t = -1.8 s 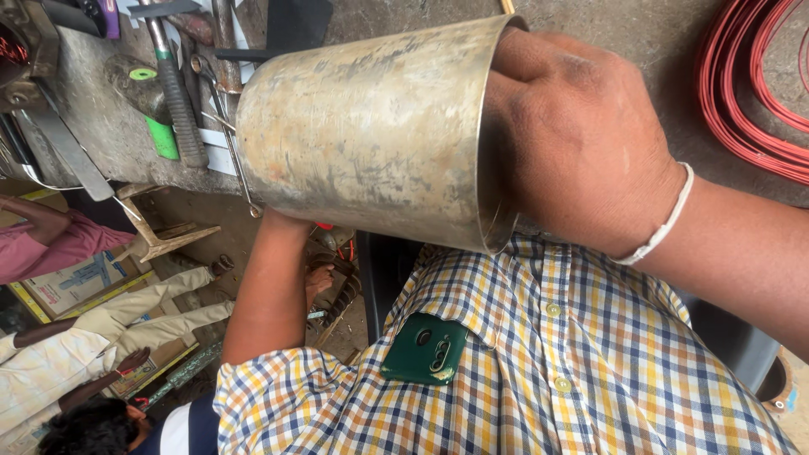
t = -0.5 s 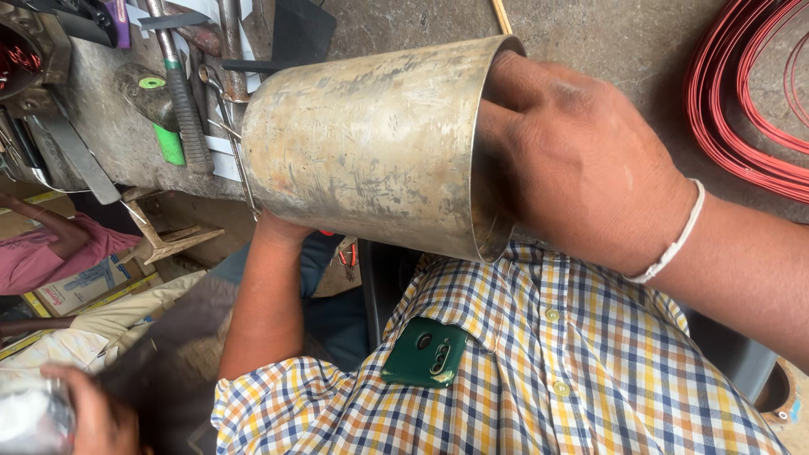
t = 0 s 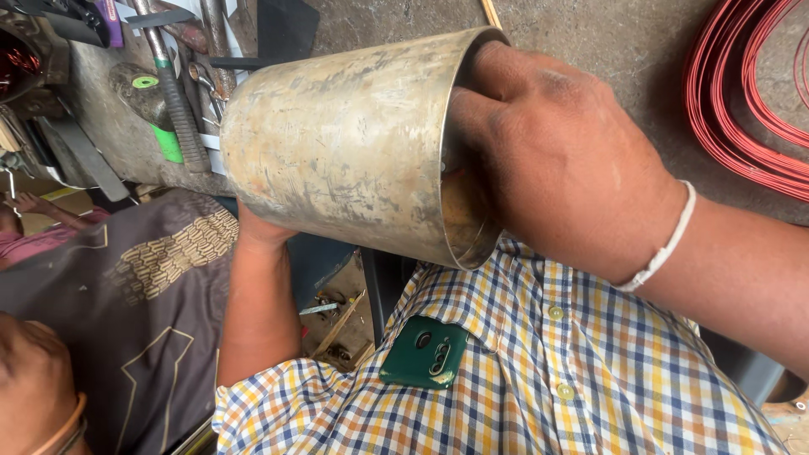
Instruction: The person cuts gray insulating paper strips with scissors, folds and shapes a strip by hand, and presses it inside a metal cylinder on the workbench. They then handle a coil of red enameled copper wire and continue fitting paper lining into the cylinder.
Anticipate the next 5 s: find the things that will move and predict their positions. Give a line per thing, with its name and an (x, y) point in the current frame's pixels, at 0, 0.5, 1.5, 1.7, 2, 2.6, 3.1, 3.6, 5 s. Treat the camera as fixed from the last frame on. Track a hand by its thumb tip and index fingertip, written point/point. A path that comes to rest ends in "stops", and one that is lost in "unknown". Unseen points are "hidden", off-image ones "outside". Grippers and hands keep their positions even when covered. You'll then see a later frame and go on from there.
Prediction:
metal cylinder (motor stator): (360, 147) (357, 150) (318, 166) (302, 172) stops
red-handled scissors: (313, 238) (313, 238) (313, 238) (313, 238) (271, 169) (363, 206) (377, 213) (333, 202) (295, 193)
small gray paper sheet: hidden hidden hidden (208, 150) (208, 150) (247, 121) (185, 129) (206, 133) (226, 138)
left hand: (318, 178)/(291, 122) (310, 171)/(280, 125) (174, 164)/(176, 141) (232, 179)/(219, 163) (233, 144)/(216, 127) (310, 118)/(210, 92) (239, 149)/(195, 114) (256, 153)/(198, 121) (249, 155)/(191, 117)
right hand: (485, 151)/(449, 111) (463, 148)/(439, 106) unknown

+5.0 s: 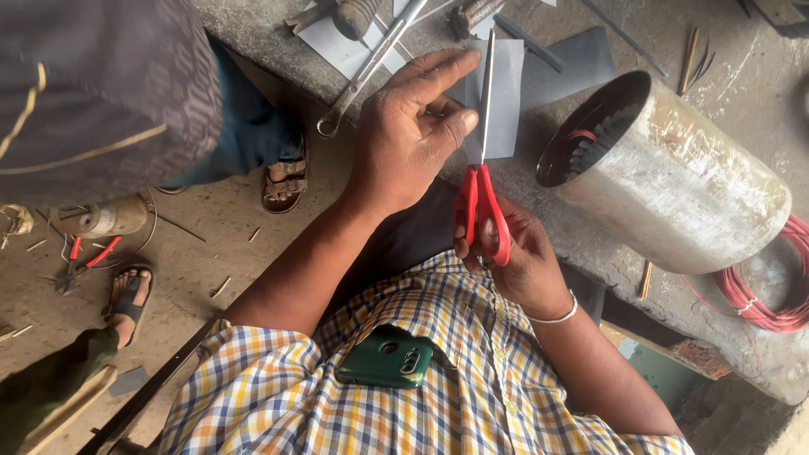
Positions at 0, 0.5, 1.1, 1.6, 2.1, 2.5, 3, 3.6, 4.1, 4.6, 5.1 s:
metal cylinder (motor stator): (666, 173) (666, 173) (666, 173) (666, 173) (666, 173) (666, 173) (666, 173) (666, 173) (666, 173) (666, 173) (558, 160)
red-handled scissors: (482, 171) (472, 174) (445, 125) stops
narrow gray paper strip: (474, 95) (406, 87) (471, 197) (555, 262) (559, 264) (532, 271) (530, 280) (512, 273) (571, 299) (721, 253) hidden
small gray paper sheet: (502, 99) (471, 96) (471, 96) (471, 96) (471, 96) (471, 96) (471, 96) (471, 96) (471, 96) hidden hidden
left hand: (470, 117)/(472, 55) (412, 79)/(405, 26) (454, 199)/(464, 180) (529, 265)/(546, 250) (552, 274)/(563, 262) (519, 284)/(526, 258) (517, 282)/(520, 266) (513, 284)/(517, 271) (549, 296)/(554, 286) (554, 123)/(557, 116) (455, 89)/(456, 88)
right hand: (492, 227)/(459, 207) (468, 231)/(502, 205) (470, 205)/(479, 187) (537, 276)/(562, 246) (552, 263)/(572, 257) (526, 284)/(554, 263) (521, 300)/(550, 274) (518, 305)/(551, 279) (577, 317)/(603, 306) (718, 273)/(729, 262) (615, 223)/(632, 211)

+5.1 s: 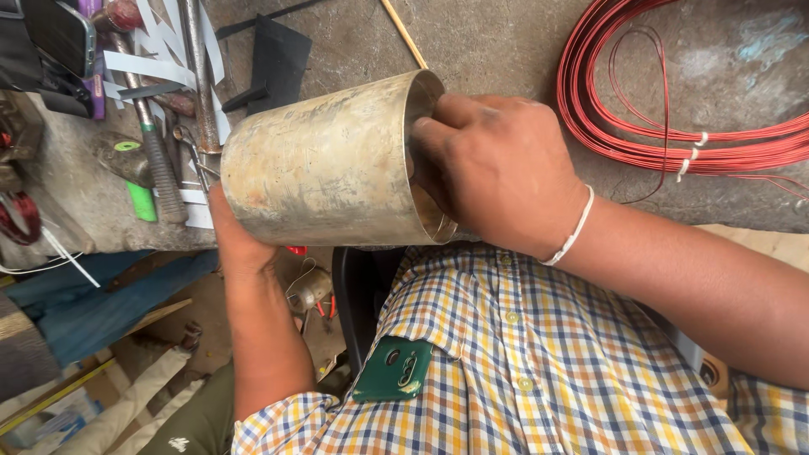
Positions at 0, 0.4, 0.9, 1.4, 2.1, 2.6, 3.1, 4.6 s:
left hand: (247, 170)/(265, 152) (253, 162)/(269, 138) (269, 139)/(294, 117) (277, 157)/(286, 128) (255, 156)/(271, 138) (260, 159)/(270, 138) (258, 155)/(274, 137) (292, 170)/(281, 140)
right hand: (433, 173)/(439, 144) (436, 152)/(421, 128) (451, 155)/(430, 130) (439, 155)/(427, 131) (426, 153)/(423, 125) (427, 150)/(410, 128) (418, 143)/(414, 123) (421, 149)/(414, 128)

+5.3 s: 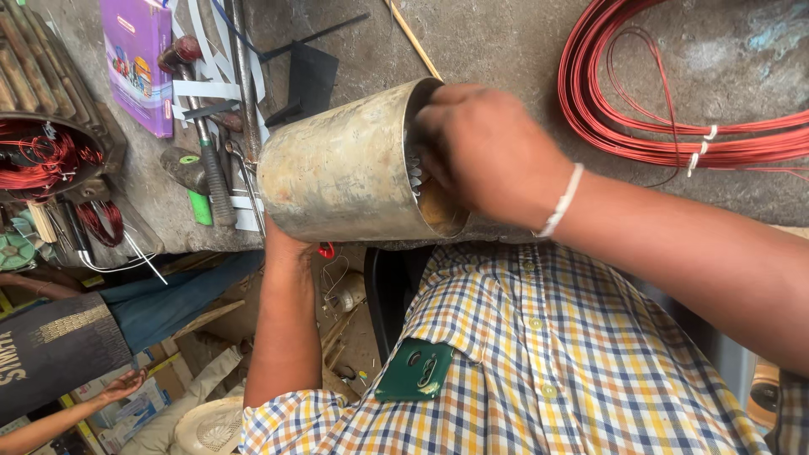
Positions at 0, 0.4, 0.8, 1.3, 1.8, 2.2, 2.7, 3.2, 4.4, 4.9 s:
metal cylinder (motor stator): (362, 162) (362, 164) (357, 165) (358, 161) (359, 152) (385, 142) (462, 96) (429, 138) (439, 139) (352, 176)
left hand: (309, 173)/(302, 150) (297, 172)/(302, 150) (292, 166)/(301, 148) (297, 149)/(313, 132) (305, 141)/(324, 125) (351, 165)/(331, 128) (376, 130)/(379, 126) (352, 163)/(357, 150) (349, 159)/(346, 153) (242, 191)/(253, 177)
right hand: (435, 155)/(428, 136) (436, 153)/(433, 136) (428, 149)/(440, 139) (426, 147)/(431, 134) (429, 143)/(426, 127) (500, 139)/(493, 103) (517, 89)/(500, 47) (488, 95)/(491, 32) (502, 152)/(488, 86) (462, 97)/(471, 54)

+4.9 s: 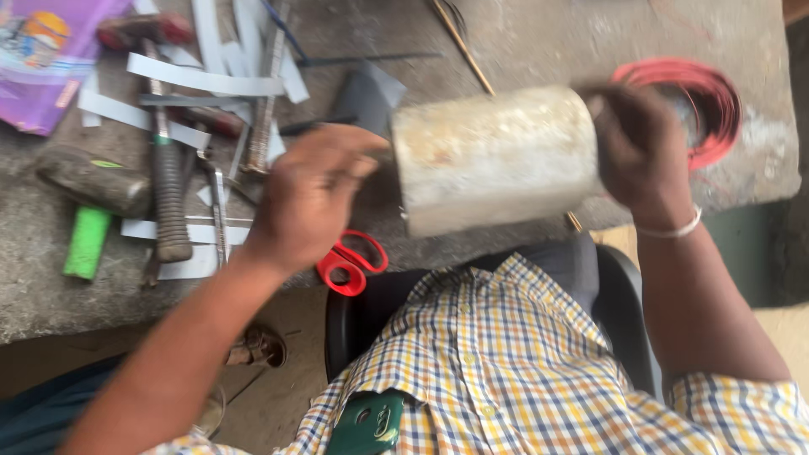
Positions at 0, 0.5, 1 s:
metal cylinder (motor stator): (496, 159) (489, 147) (504, 189)
left hand: (352, 172)/(365, 158) (369, 131)/(366, 109) (399, 177)/(383, 169)
right hand: (590, 107)/(577, 87) (596, 143)/(564, 106) (584, 221)/(592, 195)

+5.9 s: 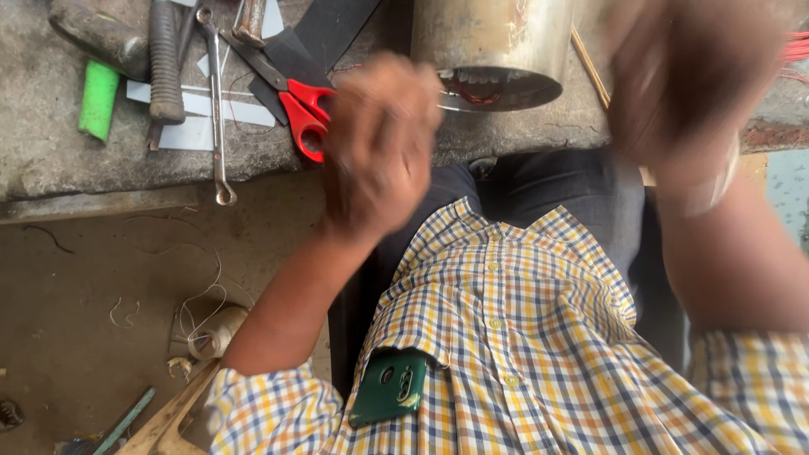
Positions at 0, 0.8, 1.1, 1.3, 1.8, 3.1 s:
metal cylinder (motor stator): (490, 51) (484, 66) (484, 73) (472, 79) (487, 76) (469, 21)
left hand: (434, 102)/(427, 61) (449, 123)/(442, 107) (440, 101)/(444, 78) (445, 95)/(442, 81) (468, 103)/(396, 43) (384, 30)/outside
right hand: (629, 1)/outside (475, 112)/(466, 76) (488, 100)/(489, 88) (496, 97)/(490, 89) (499, 102)/(564, 50) unknown

